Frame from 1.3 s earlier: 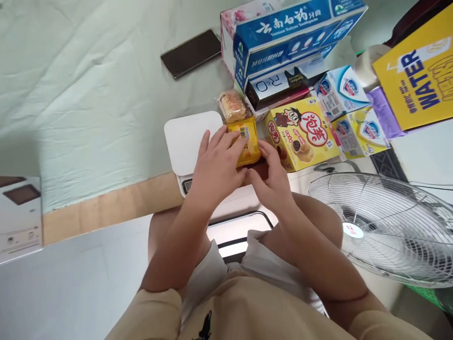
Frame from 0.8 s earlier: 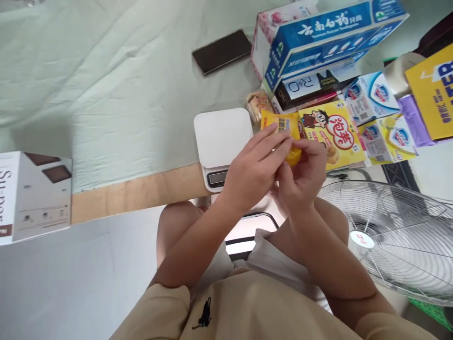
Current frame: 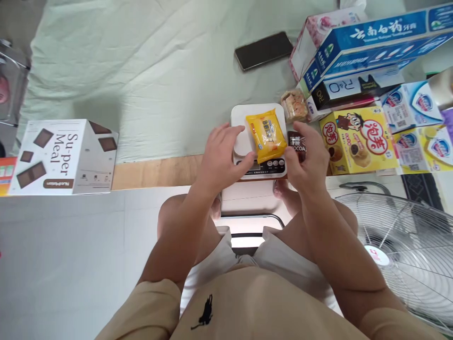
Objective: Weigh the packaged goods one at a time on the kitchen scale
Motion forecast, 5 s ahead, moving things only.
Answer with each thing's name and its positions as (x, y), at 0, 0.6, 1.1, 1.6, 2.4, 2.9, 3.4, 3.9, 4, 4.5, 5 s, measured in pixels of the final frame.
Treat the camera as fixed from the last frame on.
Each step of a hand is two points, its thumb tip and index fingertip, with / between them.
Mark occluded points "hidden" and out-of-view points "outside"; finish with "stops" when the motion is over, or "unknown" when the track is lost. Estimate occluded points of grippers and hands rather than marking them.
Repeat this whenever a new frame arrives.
yellow snack packet: (265, 135) (200, 134) (215, 142) (220, 147) stops
brown cocoa snack packet: (297, 147) (297, 147) (299, 151) (304, 144) (254, 125) (225, 128) (215, 134) (218, 134) (218, 134) (218, 134) hidden
left hand: (250, 153)/(246, 131) (196, 136)/(200, 129) (219, 133)/(218, 134) (307, 159)/(309, 158) (204, 131)/(213, 118) (230, 130)/(218, 121) (213, 127)/(213, 115) (208, 120)/(210, 111) (206, 122)/(208, 105) (219, 138)/(224, 128) (250, 134)/(249, 126)
right hand: (284, 149)/(287, 127) (247, 152)/(243, 130) (306, 151)/(305, 135) (297, 157)/(309, 136) (273, 145)/(279, 123) (231, 145)/(235, 139) (274, 135)/(275, 125) (290, 127)/(294, 108) (289, 126)/(290, 110) (294, 130)/(297, 115) (291, 131)/(296, 123)

